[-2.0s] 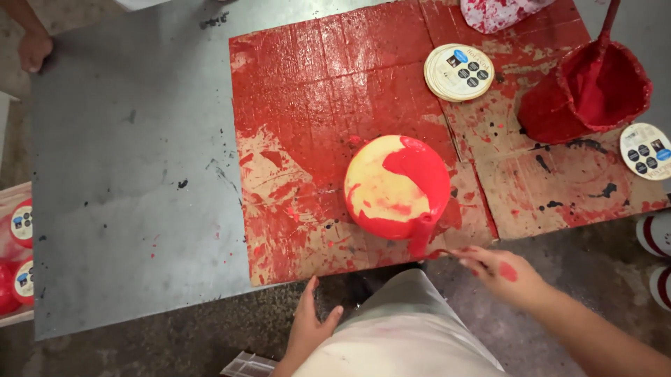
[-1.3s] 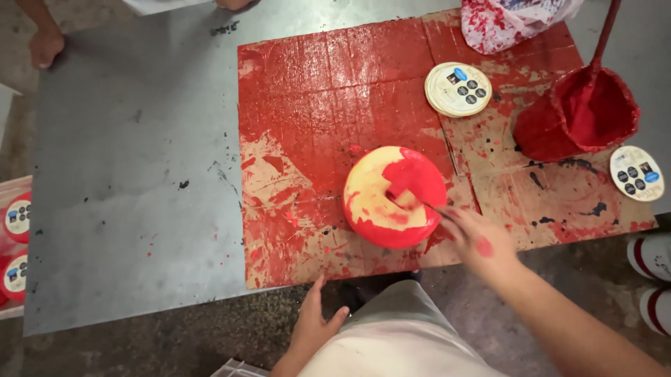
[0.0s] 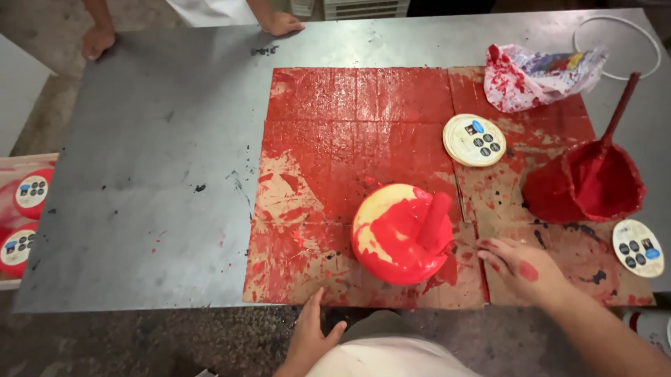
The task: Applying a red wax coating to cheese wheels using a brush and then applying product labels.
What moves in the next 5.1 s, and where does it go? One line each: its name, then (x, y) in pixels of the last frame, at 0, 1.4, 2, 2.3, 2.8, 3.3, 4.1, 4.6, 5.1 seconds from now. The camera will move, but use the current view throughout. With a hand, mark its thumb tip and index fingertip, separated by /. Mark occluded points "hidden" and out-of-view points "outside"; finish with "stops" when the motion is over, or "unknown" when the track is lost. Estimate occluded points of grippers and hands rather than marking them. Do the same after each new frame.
small red paint roller: (436, 224) (433, 191) (412, 195) (366, 203) (424, 206) (352, 221) (421, 247) (407, 239) (402, 203)
left hand: (345, 321)/(323, 289) (351, 320)/(319, 298) (347, 313)/(315, 289) (347, 301)/(316, 276) (337, 309)/(308, 279) (332, 321)/(310, 288) (322, 324)/(303, 291) (338, 319)/(323, 283) (347, 320)/(330, 285)
right hand: (481, 256)/(481, 246) (462, 183)/(479, 190) (441, 193)/(452, 191) (389, 204)/(422, 207) (453, 214)/(488, 219) (393, 232)/(390, 223) (460, 280)/(463, 259) (435, 270)/(441, 263) (427, 226)/(434, 233)

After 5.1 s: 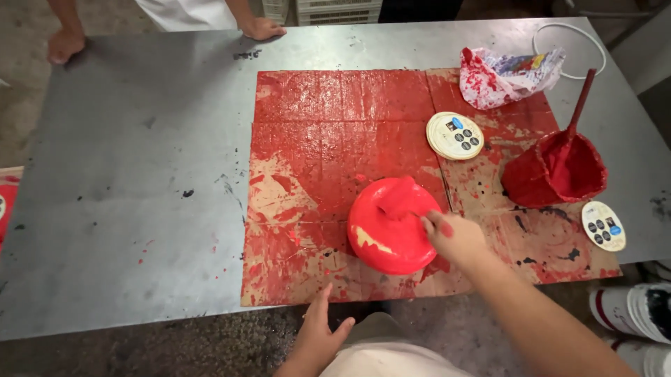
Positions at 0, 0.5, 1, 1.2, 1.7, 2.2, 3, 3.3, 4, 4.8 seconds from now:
small red paint roller: (397, 198) (418, 181) (452, 249) (452, 243) (404, 224) (419, 252) (367, 234) (377, 223) (364, 257) (352, 201)
left hand: (351, 316)/(331, 284) (353, 321)/(332, 291) (342, 322)/(323, 290) (343, 323)/(323, 291) (340, 327)/(318, 295) (339, 325)/(318, 295) (346, 329)/(323, 297) (345, 334)/(323, 301) (340, 334)/(314, 303) (351, 322)/(322, 296)
right hand: (424, 218)/(429, 225) (439, 200)/(438, 214) (488, 285)/(486, 288) (506, 257)/(503, 279) (435, 233)/(432, 248) (454, 271)/(449, 285) (398, 256)/(401, 256) (405, 247)/(406, 246) (403, 242)/(408, 238) (376, 177)/(393, 178)

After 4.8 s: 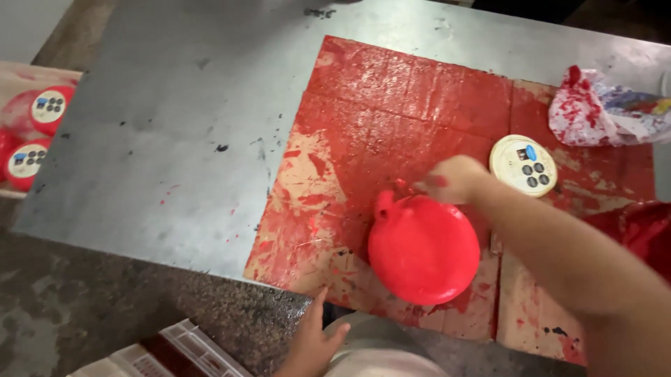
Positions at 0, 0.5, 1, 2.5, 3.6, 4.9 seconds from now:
small red paint roller: (385, 205) (487, 237) (435, 312) (465, 226) (488, 257) (437, 266)
left hand: (345, 326)/(325, 290) (344, 328)/(328, 289) (345, 334)/(334, 293) (340, 336)/(326, 297) (328, 325)/(315, 284) (331, 333)/(315, 293)
right hand: (419, 189)/(437, 194) (515, 257)/(523, 271) (453, 343)/(447, 350) (480, 255)/(469, 278) (483, 284)/(472, 308) (479, 322)/(468, 327)

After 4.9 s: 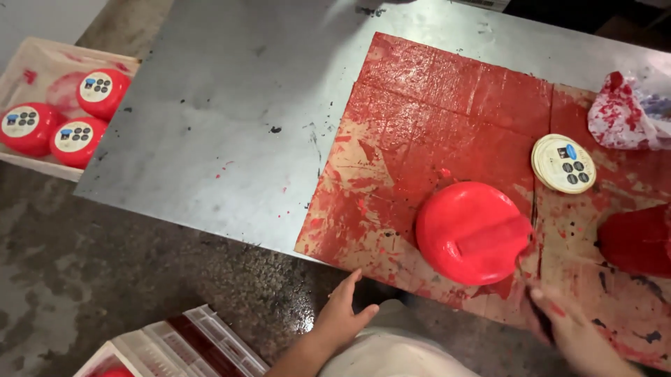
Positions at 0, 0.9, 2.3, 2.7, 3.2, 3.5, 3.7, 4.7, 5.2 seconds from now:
small red paint roller: hidden (638, 180) outside outside outside stops
round Holanda cheese label: (565, 164) (565, 164) (565, 164) (565, 164) (565, 164) (565, 164) (565, 164) (570, 172) (587, 170)
left hand: (375, 307)/(358, 270) (396, 308)/(373, 275) (396, 281)/(393, 260) (404, 279)/(394, 259) (412, 272)/(401, 266) (410, 279)/(397, 273) (397, 289)/(379, 278) (390, 301)/(372, 290) (385, 303)/(367, 290)
right hand: (528, 298)/(516, 304) (544, 195)/(550, 204) (655, 305)/(652, 303) (623, 297)/(609, 303) (633, 306)/(634, 309) (576, 229)/(587, 203) (557, 190)/(574, 161) (563, 194)/(561, 181) (590, 171)/(597, 164)

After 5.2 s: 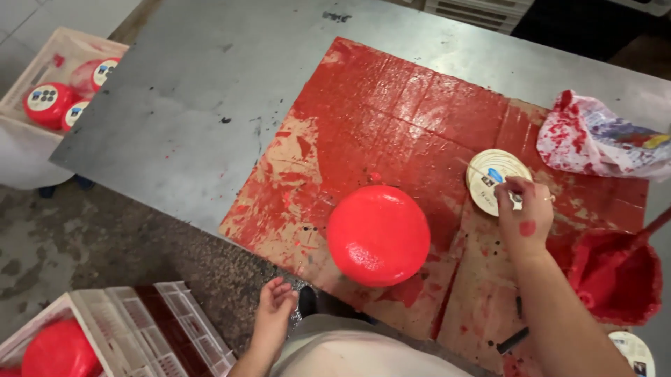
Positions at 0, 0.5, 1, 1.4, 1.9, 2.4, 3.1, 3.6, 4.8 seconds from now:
round Holanda cheese label: (499, 186) (370, 266) (379, 235) (381, 234) stops
left hand: (293, 294)/(282, 280) (336, 252)/(329, 236) (353, 229)/(341, 204) (356, 227)/(349, 196) (357, 239)/(355, 202) (363, 250)/(363, 206) (320, 245)/(312, 217) (277, 275)/(268, 252) (272, 286)/(263, 262)
right hand: (502, 188)/(509, 181) (395, 297)/(387, 287) (396, 264)/(392, 257) (400, 264)/(391, 254) (405, 256)/(426, 230) (401, 251)/(419, 220) (382, 260)/(378, 240) (404, 225)/(396, 206) (373, 234)/(363, 214)

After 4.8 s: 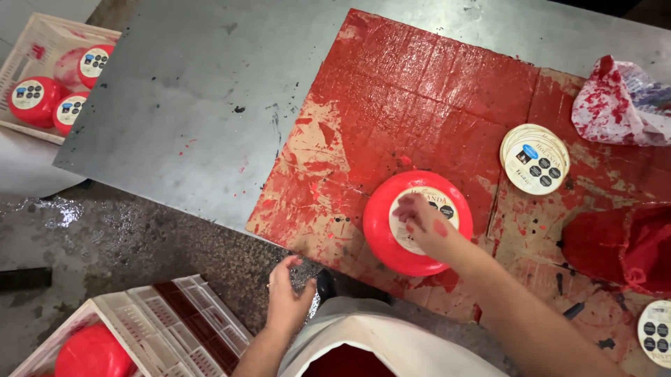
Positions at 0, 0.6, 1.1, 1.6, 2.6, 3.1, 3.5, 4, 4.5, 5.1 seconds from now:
red-coated cheese wheel: (417, 223) (417, 223) (417, 223) (417, 223) (417, 227) (402, 206) (275, 206) (74, 203) (3, 145) outside
round Holanda cheese label: (424, 220) (423, 221) (425, 221) (421, 220) (423, 226) (409, 209) (276, 210) (66, 204) outside outside
left hand: (311, 282)/(298, 258) (307, 283)/(294, 259) (303, 280)/(291, 255) (296, 263)/(292, 242) (343, 199)/(374, 212) (339, 189)/(368, 200) (207, 201)/(253, 208) (20, 204)/(58, 211) outside outside
right hand: (412, 223)/(399, 203) (430, 234)/(422, 215) (450, 223)/(443, 205) (445, 234)/(443, 220) (484, 193)/(449, 206) unknown

